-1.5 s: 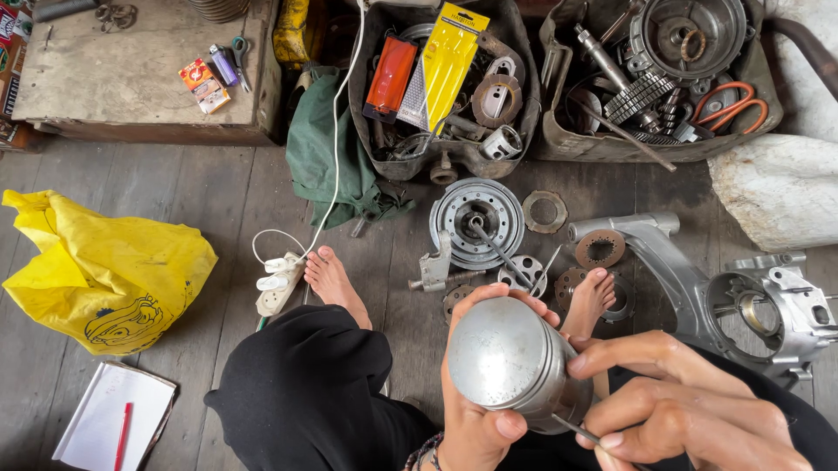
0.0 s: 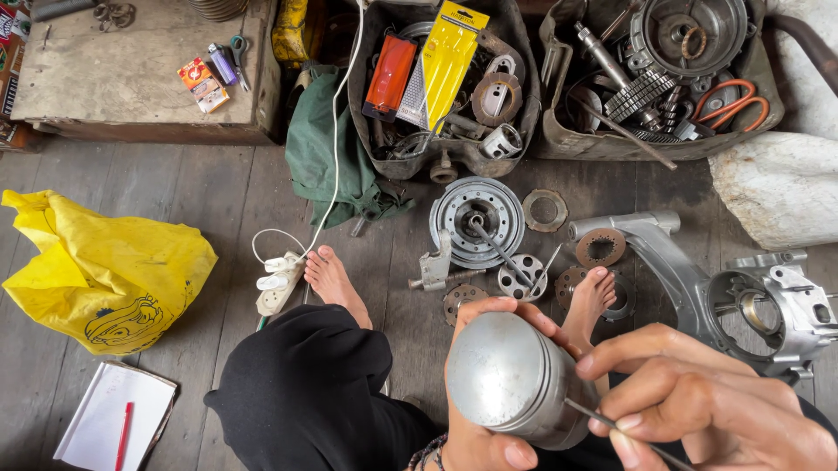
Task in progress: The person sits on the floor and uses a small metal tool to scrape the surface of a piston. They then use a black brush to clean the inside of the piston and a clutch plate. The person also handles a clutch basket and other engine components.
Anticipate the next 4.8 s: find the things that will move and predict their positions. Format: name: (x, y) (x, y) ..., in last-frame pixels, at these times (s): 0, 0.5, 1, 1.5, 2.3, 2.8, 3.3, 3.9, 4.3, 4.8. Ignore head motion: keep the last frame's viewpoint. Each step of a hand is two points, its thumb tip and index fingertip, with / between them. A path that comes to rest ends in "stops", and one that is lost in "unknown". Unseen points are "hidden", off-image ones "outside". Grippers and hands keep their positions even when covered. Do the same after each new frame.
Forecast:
silver piston: (519, 379) (519, 395) (509, 385) (502, 375) (507, 375) (502, 368) (492, 358) (497, 358) (497, 378) (501, 382)
thin metal scraping tool: (626, 433) (646, 424) (628, 438) (600, 439) (589, 444) (601, 436) (587, 435) (597, 440) (634, 434) (639, 440)
left hand: (524, 456)/(512, 308) (504, 454)/(522, 327) (468, 414)/(525, 317) (486, 428)/(500, 311) (496, 429)/(498, 310) (506, 425)/(487, 306) (516, 403)/(472, 298) (499, 398)/(476, 298) (508, 436)/(482, 320) (506, 450)/(483, 326)
right hand: (604, 422)/(658, 462) (604, 411)/(645, 422) (610, 443)/(630, 427) (613, 459)/(612, 462) (624, 464)/outside (632, 442)/(610, 453) (571, 427)/(591, 452) (581, 429)/(601, 453) (598, 419)/(623, 434) (605, 427)/(632, 438)

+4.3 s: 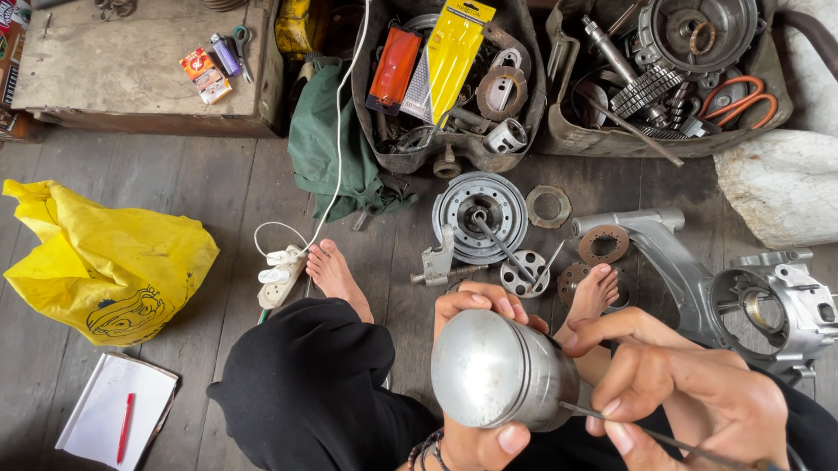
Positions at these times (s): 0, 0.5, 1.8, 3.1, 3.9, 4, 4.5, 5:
silver piston: (504, 373) (508, 377) (507, 384) (522, 380) (533, 379) stops
thin metal scraping tool: (642, 432) (647, 437) (605, 437) (608, 439) (609, 430) (605, 433) (608, 429) (613, 428)
left hand: (516, 431)/(488, 315) (513, 446)/(489, 321) (456, 395)/(520, 313) (481, 385)/(556, 311) (500, 375)/(568, 314) (501, 370)/(569, 315) (500, 365)/(565, 309) (498, 363)/(565, 306)
right hand: (606, 416)/(630, 431) (613, 424)/(640, 435) (617, 460)/(613, 451) (619, 456)/(613, 465) (604, 451)/(632, 465) (597, 448)/(629, 467) (595, 430)/(642, 461) (594, 422)/(622, 449)

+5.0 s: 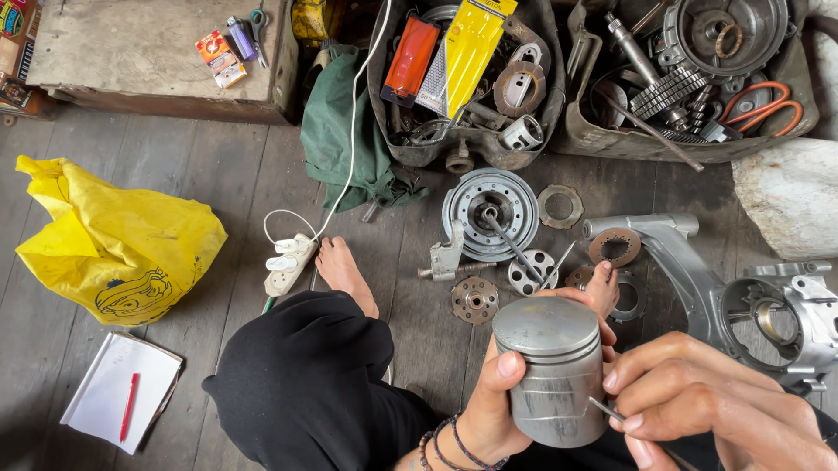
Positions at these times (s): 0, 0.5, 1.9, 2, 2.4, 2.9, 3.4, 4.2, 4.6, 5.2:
silver piston: (550, 372) (544, 371) (532, 373) (532, 374) (532, 377) (533, 377) (533, 378) (541, 385) stops
thin metal scraping tool: (636, 430) (641, 428) (629, 434) (629, 434) (630, 436) (615, 442) (623, 439) (613, 449) (646, 435) (652, 439)
left hand: (518, 360)/(586, 305) (511, 359)/(579, 305) (500, 368)/(567, 309) (498, 370)/(568, 310) (501, 372)/(569, 314) (504, 372)/(569, 313) (505, 372)/(572, 312) (508, 377)/(585, 322) (509, 377)/(587, 324) (510, 389)/(586, 328)
right hand: (618, 423)/(645, 452) (614, 417)/(622, 426) (608, 425)/(651, 450) (607, 427)/(652, 449) (603, 429)/(649, 455) (593, 437)/outside (595, 433)/(660, 470) (638, 469)/outside (607, 423)/(667, 454) (616, 426)/(673, 454)

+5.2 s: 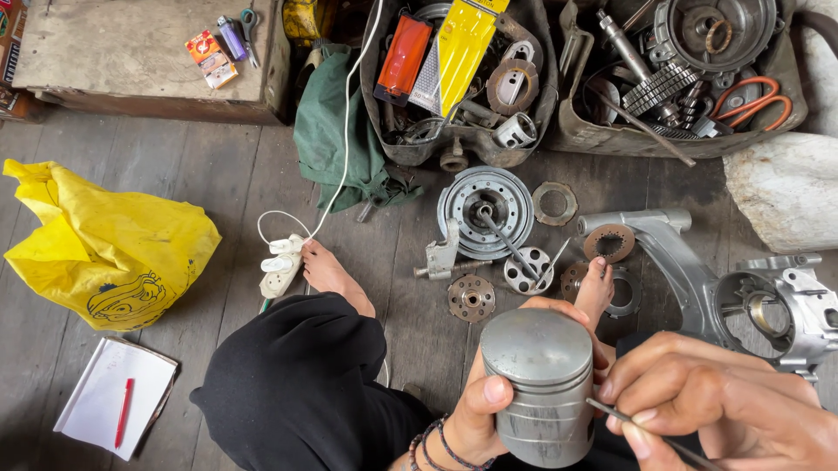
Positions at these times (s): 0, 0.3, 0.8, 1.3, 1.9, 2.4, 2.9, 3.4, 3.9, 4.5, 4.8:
silver piston: (538, 387) (539, 387) (539, 384) (539, 385) (540, 390) (538, 384) (531, 374) stops
thin metal scraping tool: (648, 433) (649, 431) (655, 423) (653, 432) (649, 436) (655, 424) (620, 437) (607, 440) (612, 434) (608, 439) (603, 439)
left hand: (507, 386)/(582, 324) (507, 389)/(582, 326) (507, 386)/(581, 322) (510, 389)/(581, 324) (512, 395)/(584, 333) (510, 386)/(579, 323) (505, 370)/(568, 310) stops
right hand: (612, 420)/(669, 447) (616, 420)/(664, 447) (619, 415)/(653, 427) (619, 420)/(657, 435) (609, 429)/(672, 452) (619, 417)/(651, 420) (592, 429)/(641, 464) (578, 442)/(611, 466) (581, 413)/(627, 459) (576, 436)/(624, 470) (572, 429)/outside

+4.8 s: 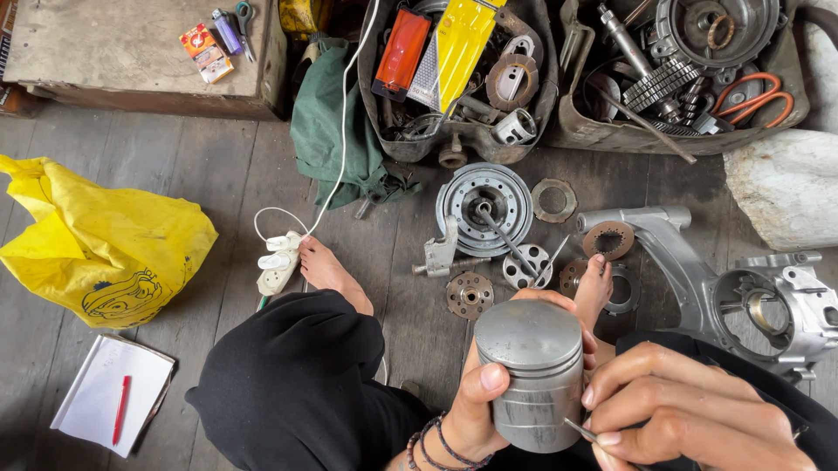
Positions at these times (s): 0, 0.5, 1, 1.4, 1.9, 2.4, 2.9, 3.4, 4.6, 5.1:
thin metal scraping tool: (602, 444) (597, 445) (612, 442) (627, 436) (624, 438) (621, 441) (617, 443) (604, 445) (595, 443) (588, 444)
left hand: (505, 371)/(568, 313) (507, 370)/(570, 313) (508, 373)/(572, 317) (511, 371)/(576, 313) (508, 377)/(575, 323) (510, 386)/(578, 322) (508, 385)/(580, 327) (506, 379)/(578, 324) (506, 369)/(578, 327) (505, 368)/(576, 332)
right hand: (571, 433)/outside (574, 442)/outside (582, 430)/outside (592, 418)/(641, 453) (590, 422)/(652, 466) (588, 432)/(638, 468) (592, 444)/(635, 470) (590, 449)/outside (585, 443)/outside (592, 428)/outside

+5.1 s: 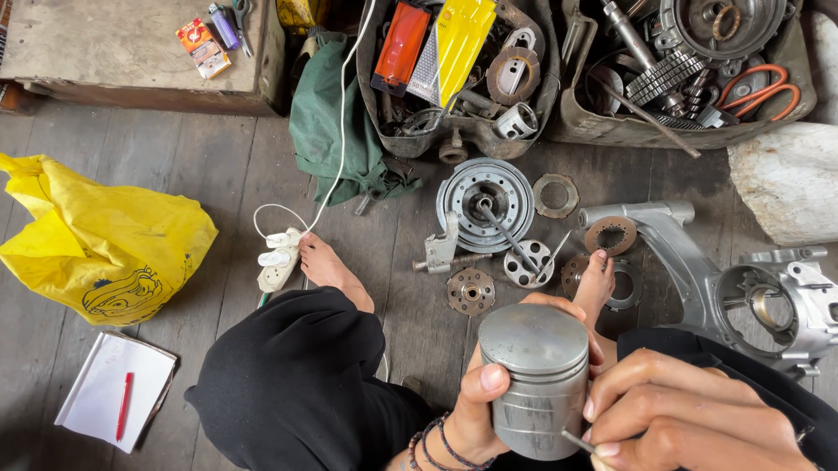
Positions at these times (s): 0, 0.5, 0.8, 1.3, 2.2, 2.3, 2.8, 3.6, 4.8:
silver piston: (536, 381) (536, 380) (534, 377) (453, 303) (377, 300) (383, 296) (488, 313) (537, 322) (560, 353)
thin metal scraping tool: (589, 447) (611, 445) (621, 438) (719, 343) (619, 317) (606, 313) (560, 301) hidden hidden
thin black brush: (508, 237) (508, 237) (508, 237) (508, 237) (508, 237) (508, 237) (540, 229) hidden (789, 339)
left hand: (505, 370)/(577, 332) (507, 373)/(579, 328) (503, 365)/(575, 323) (402, 282)/(474, 244) (307, 292)/(384, 238) (317, 286)/(389, 238) (439, 287)/(508, 252) (519, 313)/(531, 257) (524, 331)/(565, 292)
right hand: (593, 431)/outside (592, 447)/outside (587, 421)/(647, 462) (622, 294)/(619, 286) (512, 316)/(524, 308) (509, 323)/(520, 315) (517, 253)/(528, 244) (671, 244)/(707, 259) (671, 307)/(632, 300)

